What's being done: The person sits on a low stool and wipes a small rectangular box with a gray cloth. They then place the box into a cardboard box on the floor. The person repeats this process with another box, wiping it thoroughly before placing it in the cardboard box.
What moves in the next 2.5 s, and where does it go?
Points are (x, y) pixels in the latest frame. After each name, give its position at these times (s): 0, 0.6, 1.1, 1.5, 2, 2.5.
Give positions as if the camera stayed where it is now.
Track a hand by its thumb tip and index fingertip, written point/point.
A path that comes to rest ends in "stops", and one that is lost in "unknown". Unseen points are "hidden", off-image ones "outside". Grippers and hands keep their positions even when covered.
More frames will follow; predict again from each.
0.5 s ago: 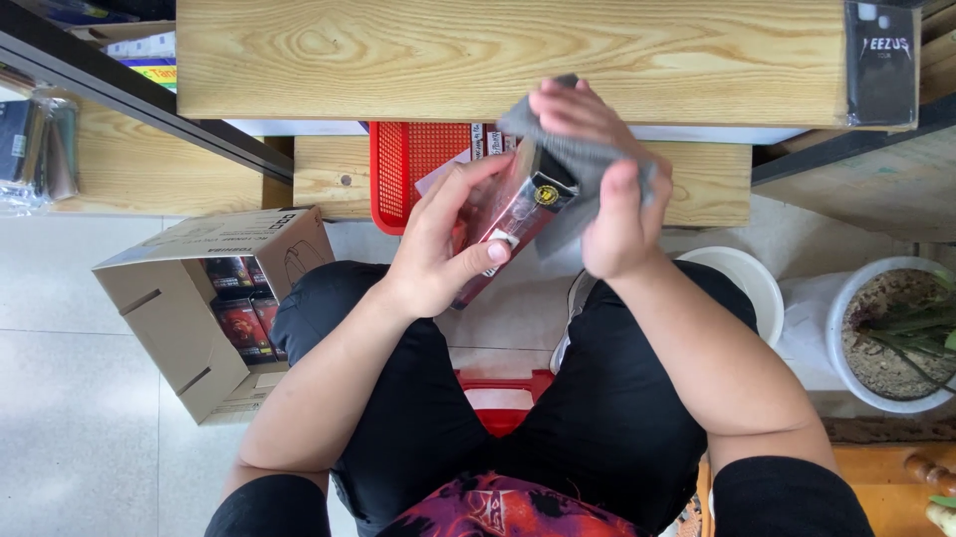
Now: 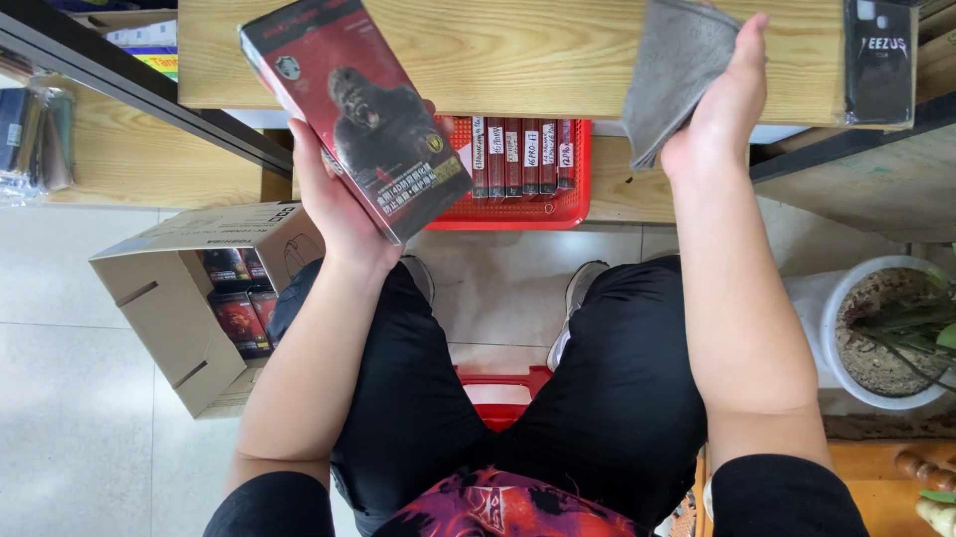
red and black gorilla-print box: (358, 116) (361, 125) (157, 227) (202, 266) (286, 293) (305, 325)
gray cloth: (675, 75) (655, 62) (540, 198) stops
left hand: (294, 127)/(391, 86) (344, 135)/(385, 92) (155, 260)/(115, 217) (208, 283)/(192, 277) (277, 304)/(262, 290) (299, 332)/(291, 317)
right hand: (767, 18)/(700, 15) (728, 31)/(705, 33) (703, 29)/(704, 8) (659, 274)/(647, 259) (606, 275)/(599, 258) (584, 268)/(579, 251)

